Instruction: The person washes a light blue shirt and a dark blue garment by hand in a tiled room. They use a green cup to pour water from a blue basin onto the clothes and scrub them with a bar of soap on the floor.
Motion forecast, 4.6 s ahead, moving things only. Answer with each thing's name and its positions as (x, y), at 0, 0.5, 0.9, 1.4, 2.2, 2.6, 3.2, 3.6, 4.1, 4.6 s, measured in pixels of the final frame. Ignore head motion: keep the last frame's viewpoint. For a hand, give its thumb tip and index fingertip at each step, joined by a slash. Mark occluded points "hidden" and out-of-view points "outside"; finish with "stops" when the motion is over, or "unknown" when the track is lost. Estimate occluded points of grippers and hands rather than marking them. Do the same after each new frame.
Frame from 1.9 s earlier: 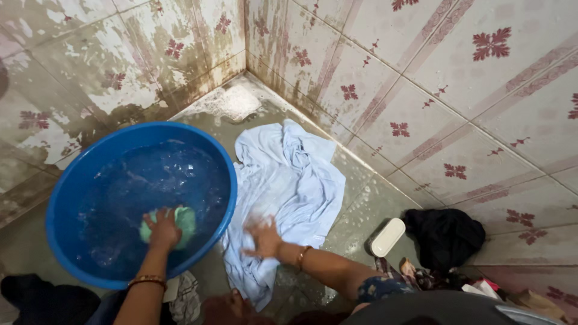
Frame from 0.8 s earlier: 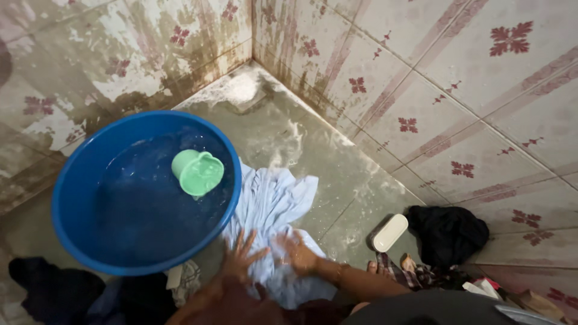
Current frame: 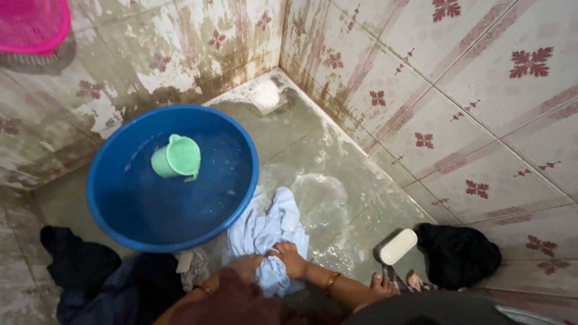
light blue shirt: (269, 242) (269, 250) (265, 269) (269, 253) (190, 156) (184, 166) (91, 109) (171, 180) (193, 167) (93, 127)
left hand: (264, 280)/(265, 270) (264, 262)/(260, 240) (260, 284)/(256, 262) (268, 252)/(264, 230) (196, 217)/(189, 194) (187, 211)/(183, 204) outside (172, 181)/(170, 178) (183, 211)/(182, 204) (43, 108)/outside
right hand: (277, 269)/(268, 252) (276, 264)/(272, 242) (275, 287)/(267, 276) (274, 259)/(269, 245) (217, 191)/(204, 176) (224, 191)/(218, 186) outside (187, 161)/(181, 155) (215, 196)/(210, 194) (137, 51)/(144, 29)

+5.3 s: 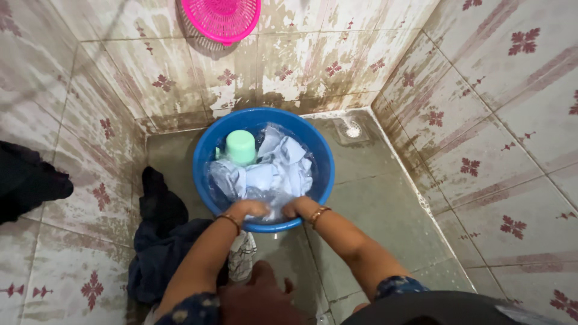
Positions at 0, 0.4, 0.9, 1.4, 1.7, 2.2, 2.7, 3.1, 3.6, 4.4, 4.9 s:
light blue shirt: (268, 172) (276, 174) (273, 173) (263, 170) (241, 152) (273, 165) (273, 167) (282, 172) (222, 205) (181, 321) outside
left hand: (263, 221)/(264, 210) (289, 157)/(284, 123) (256, 203)/(259, 199) (242, 145)/(237, 137) (225, 118)/(217, 109) (215, 171)/(209, 157) (255, 189)/(257, 188) (251, 182)/(258, 178) (165, 203)/(166, 200) (185, 290)/(163, 269) outside
right hand: (288, 215)/(283, 210) (289, 146)/(290, 130) (275, 199)/(277, 190) (267, 197)/(274, 166) (234, 214)/(248, 179) (323, 135)/(325, 119) (291, 195)/(279, 178) (282, 205)/(281, 191) (240, 192)/(242, 173) (234, 282)/(209, 246) (302, 266)/(297, 240)

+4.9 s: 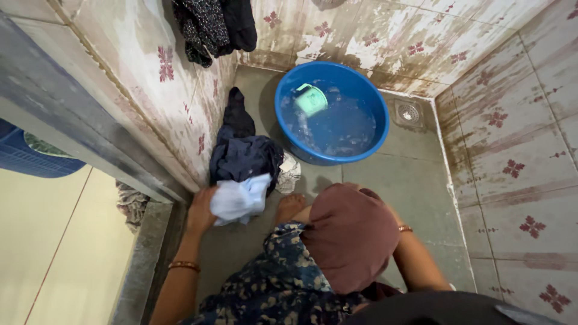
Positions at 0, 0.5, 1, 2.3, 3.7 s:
light blue shirt: (240, 199) (239, 216) (239, 216) hidden hidden
dark blue trousers: (246, 160) (252, 163) (252, 150) (411, 225) (390, 216)
left hand: (223, 207)/(219, 188) (255, 189)/(248, 159) (253, 151)/(253, 137) (413, 228)/(421, 217) (365, 245)/(368, 223)
right hand: (345, 190)/(346, 172) (321, 242)/(320, 229) (372, 242)/(377, 236) (457, 287)/(444, 277) (464, 260)/(456, 257)

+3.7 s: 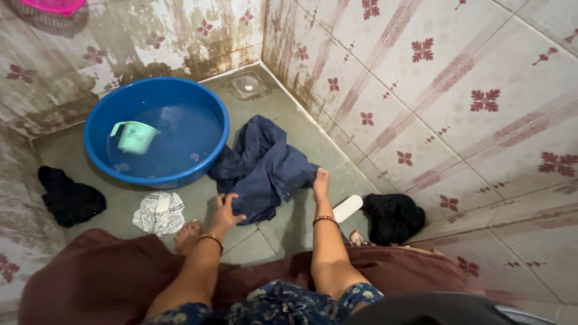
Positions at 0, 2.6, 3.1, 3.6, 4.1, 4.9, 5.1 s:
dark blue trousers: (262, 169) hidden (304, 92) (337, 25) (285, 149) (273, 164) (268, 166)

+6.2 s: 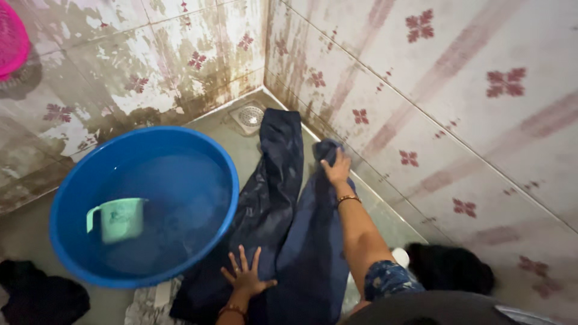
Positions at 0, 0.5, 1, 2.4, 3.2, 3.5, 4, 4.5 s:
green plastic cup: (120, 219) (120, 219) (120, 219) (120, 219) (140, 227) (143, 233) (188, 203) (269, 217)
dark blue trousers: (280, 230) (278, 220) (293, 232) stops
left hand: (277, 285)/(258, 250) (273, 283)/(255, 247) (270, 279)/(259, 238) (160, 286)/(165, 279) (143, 226)/(118, 216) (123, 213)/(122, 223) (185, 217)/(176, 218) (290, 244)/(281, 237)
right hand: (315, 166)/(325, 152) (300, 170)/(296, 163) (297, 217)/(309, 199) (197, 274)/(194, 249) (191, 286)/(179, 265) (195, 284)/(181, 259) (230, 210)/(229, 203) (300, 232)/(295, 230)

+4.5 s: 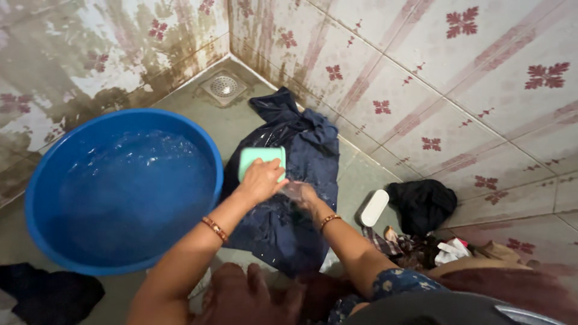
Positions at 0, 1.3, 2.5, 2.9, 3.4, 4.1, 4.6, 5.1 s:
green plastic cup: (262, 163) (218, 225) (276, 209) (179, 181) (118, 191) stops
small bar of soap: (177, 263) (177, 263) (177, 263) (177, 263) (177, 263) (240, 250) (269, 195) (317, 204)
left hand: (285, 180)/(276, 176) (209, 236)/(202, 231) (251, 225)/(243, 210) (190, 213)/(180, 207) (152, 239)/(145, 224) (161, 217)/(138, 214) (237, 203)/(236, 195) (281, 244)/(266, 224)
right hand: (291, 177)/(286, 177) (253, 224)/(248, 222) (292, 195)/(291, 193) (321, 185)/(326, 173) (211, 269)/(197, 264) (222, 232)/(223, 243) (266, 183)/(258, 188) (305, 220)/(306, 208)

